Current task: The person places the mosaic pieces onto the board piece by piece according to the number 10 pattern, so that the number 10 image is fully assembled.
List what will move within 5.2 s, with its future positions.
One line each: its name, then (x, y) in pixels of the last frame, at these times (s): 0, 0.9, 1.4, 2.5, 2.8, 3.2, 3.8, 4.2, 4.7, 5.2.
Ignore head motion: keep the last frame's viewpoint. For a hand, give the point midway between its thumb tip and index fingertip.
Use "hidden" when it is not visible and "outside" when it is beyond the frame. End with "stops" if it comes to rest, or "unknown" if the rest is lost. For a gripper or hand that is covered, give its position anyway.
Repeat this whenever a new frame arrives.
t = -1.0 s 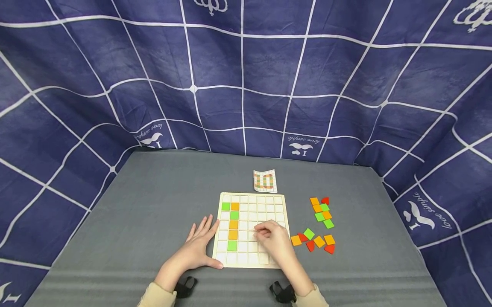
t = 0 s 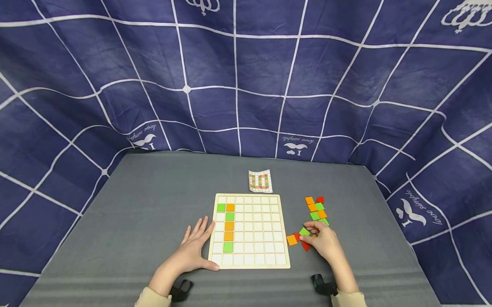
green square tile: (304, 233) (301, 227) (270, 227) (216, 245) stops
right hand: (302, 235) (300, 232) (268, 231) (212, 248) (212, 249) (212, 249) (251, 224) (289, 212) (323, 216) (324, 225)

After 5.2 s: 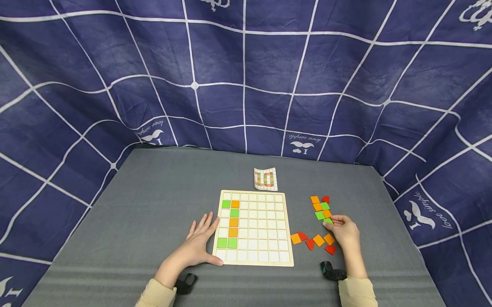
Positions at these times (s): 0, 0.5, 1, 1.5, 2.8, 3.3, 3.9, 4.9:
green square tile: (328, 221) (326, 221) (302, 216) (273, 223) (241, 243) stops
right hand: (329, 225) (327, 225) (302, 219) (269, 227) (238, 246) (239, 247) (266, 216) (327, 196)

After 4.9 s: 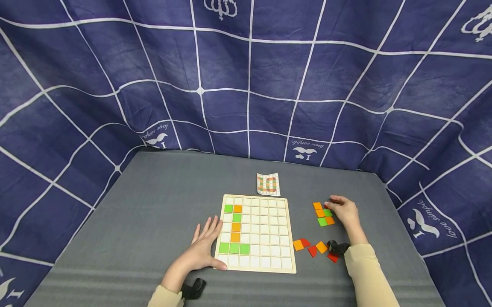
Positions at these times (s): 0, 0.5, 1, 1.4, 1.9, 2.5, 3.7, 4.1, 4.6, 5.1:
red quarter-circle tile: (330, 204) (330, 203) (331, 203) (317, 194) (285, 196) (259, 208) stops
right hand: (329, 202) (327, 206) (329, 206) (317, 197) (284, 197) (257, 208) (252, 211) (253, 210) (280, 197) (317, 196)

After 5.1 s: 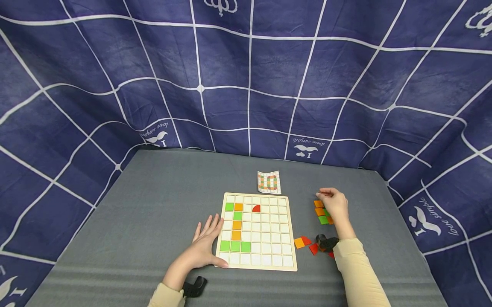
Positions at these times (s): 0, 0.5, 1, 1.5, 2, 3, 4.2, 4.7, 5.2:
orange square tile: (318, 204) (318, 203) (316, 201) (297, 193) (271, 203) (265, 208) stops
right hand: (318, 194) (319, 204) (315, 204) (295, 196) (271, 205) (263, 207) (302, 202) (301, 237) (302, 245)

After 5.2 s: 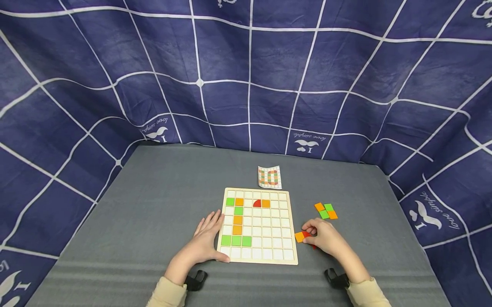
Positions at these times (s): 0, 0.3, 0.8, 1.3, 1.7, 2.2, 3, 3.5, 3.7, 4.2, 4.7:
red quarter-circle tile: (307, 235) (307, 235) (308, 235) (294, 212) (279, 201) (275, 204) stops
right hand: (303, 240) (303, 241) (306, 242) (293, 217) (278, 204) (273, 204) (273, 205) (301, 198) (316, 200) (328, 208) (327, 208)

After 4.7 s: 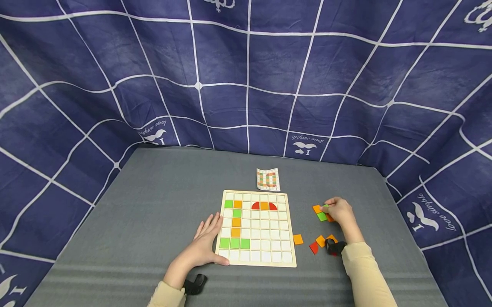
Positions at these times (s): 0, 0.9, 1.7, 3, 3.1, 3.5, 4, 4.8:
green square tile: (325, 206) (300, 196) (274, 214) stops
orange square tile: (330, 218) (330, 218) (330, 218) hidden hidden (331, 216) (335, 220) (300, 214)
right hand: (325, 210) (297, 198) (274, 216) (315, 210) (320, 212) (328, 219) (332, 224) (299, 217)

